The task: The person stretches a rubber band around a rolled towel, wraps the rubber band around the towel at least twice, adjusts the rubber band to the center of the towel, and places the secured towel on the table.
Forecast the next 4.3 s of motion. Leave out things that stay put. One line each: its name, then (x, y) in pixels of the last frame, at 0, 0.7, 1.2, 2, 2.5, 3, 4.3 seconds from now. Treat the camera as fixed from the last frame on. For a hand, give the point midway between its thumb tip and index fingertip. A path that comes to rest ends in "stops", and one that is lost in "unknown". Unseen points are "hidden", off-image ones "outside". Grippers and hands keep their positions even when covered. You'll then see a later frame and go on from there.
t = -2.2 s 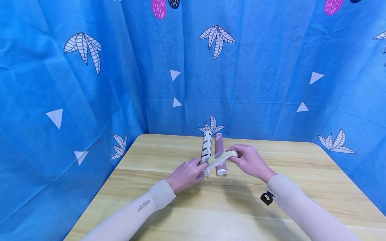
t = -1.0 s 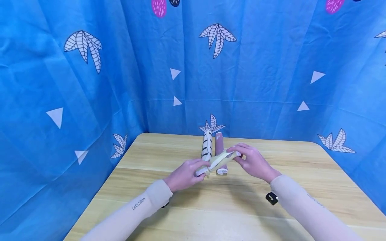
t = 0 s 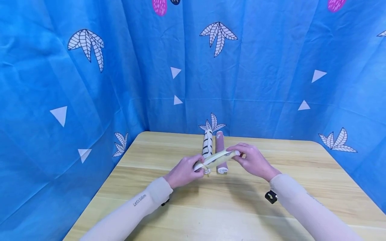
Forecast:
rolled pale yellow towel with gray patches: (207, 164) (208, 169) (208, 169) (211, 168) (211, 169) (207, 164) (187, 153)
left hand: (201, 169) (200, 173) (202, 170) (203, 169) (208, 173) (203, 167) (186, 150)
right hand: (228, 155) (226, 158) (228, 157) (227, 154) (228, 152) (230, 148) (231, 160)

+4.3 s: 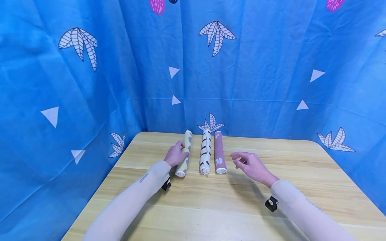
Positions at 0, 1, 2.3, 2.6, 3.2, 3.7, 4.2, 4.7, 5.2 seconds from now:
rolled pale yellow towel with gray patches: (185, 154) (189, 152) (188, 147) stops
left hand: (184, 151) (186, 153) (196, 145) (203, 146) (205, 146) (204, 145) (207, 141) (211, 139) (216, 142)
right hand: (230, 160) (230, 164) (239, 169) (240, 170) (241, 171) (241, 173) (244, 173) (248, 169) (252, 168)

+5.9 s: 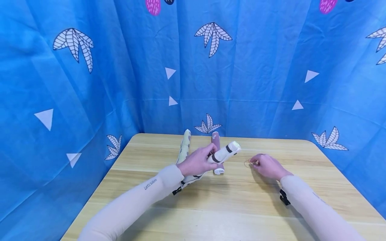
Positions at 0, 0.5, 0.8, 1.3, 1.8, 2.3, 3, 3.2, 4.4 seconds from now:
rolled white towel with black stripes: (209, 163) (207, 168) (207, 171) (207, 172) (205, 172) stops
left hand: (216, 161) (218, 165) (218, 169) (217, 170) (215, 170) stops
right hand: (249, 165) (250, 166) (250, 165) (249, 161) (247, 158) (246, 164) (249, 170) (247, 169) (248, 177)

